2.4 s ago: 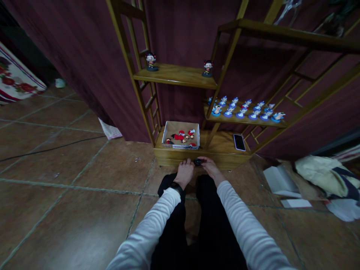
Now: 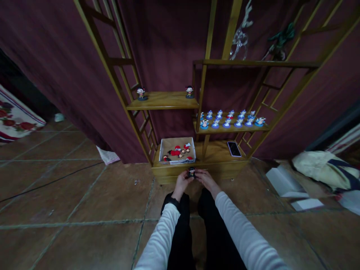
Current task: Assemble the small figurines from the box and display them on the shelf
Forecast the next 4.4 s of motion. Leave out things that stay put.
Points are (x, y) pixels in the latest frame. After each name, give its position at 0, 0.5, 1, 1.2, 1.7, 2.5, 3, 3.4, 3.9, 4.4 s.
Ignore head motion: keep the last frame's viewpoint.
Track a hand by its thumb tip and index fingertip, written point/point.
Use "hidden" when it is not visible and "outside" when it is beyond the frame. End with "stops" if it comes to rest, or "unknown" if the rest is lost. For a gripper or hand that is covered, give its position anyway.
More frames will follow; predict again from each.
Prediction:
black-haired figurine on a round base: (191, 173) (191, 175) (191, 174) (191, 174) (185, 166) (190, 96) stops
left hand: (194, 178)/(193, 173) (194, 180)/(190, 174) (193, 180)/(191, 174) (193, 180)/(192, 174) (189, 171)/(186, 165) (195, 105)/(191, 102) stops

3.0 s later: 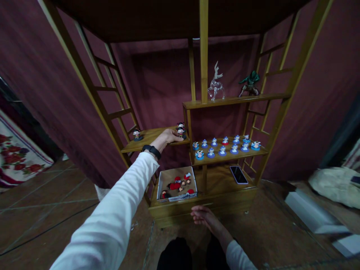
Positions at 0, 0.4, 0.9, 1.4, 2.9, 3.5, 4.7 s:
black-haired figurine on a round base: (181, 133) (182, 133) (181, 132) (181, 132) (188, 127) stops
left hand: (186, 141)/(182, 138) (187, 140)/(181, 138) (187, 141)/(181, 139) (187, 141)/(181, 139) (157, 180)/(154, 177) (156, 182)/(154, 180) (163, 173)/(164, 173)
right hand: (196, 212)/(193, 211) (196, 213)/(193, 211) (196, 213)/(193, 211) (196, 212)/(194, 210) (198, 210)/(198, 210) (173, 189)/(170, 189) (165, 173)/(167, 173)

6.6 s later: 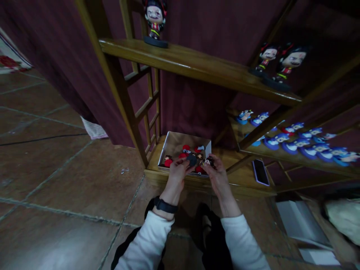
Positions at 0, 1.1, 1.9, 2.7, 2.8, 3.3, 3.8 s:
black-haired figurine: (208, 162) (205, 162) (202, 164) (200, 163) (198, 161) (200, 161) (198, 164)
round dark figurine base: (192, 159) (195, 168) (195, 171) (194, 172) (195, 172) hidden hidden
left hand: (191, 161)/(190, 159) (199, 163)/(197, 164) (196, 163)/(195, 166) (198, 164)/(195, 165) (198, 165)/(195, 165) (199, 165)/(196, 164) (196, 167)/(194, 167)
right hand: (206, 165)/(209, 157) (203, 165)/(205, 158) (200, 168)/(202, 159) (199, 170)/(204, 156) (201, 169)/(204, 158) (201, 167)/(200, 164) (199, 171)/(199, 169)

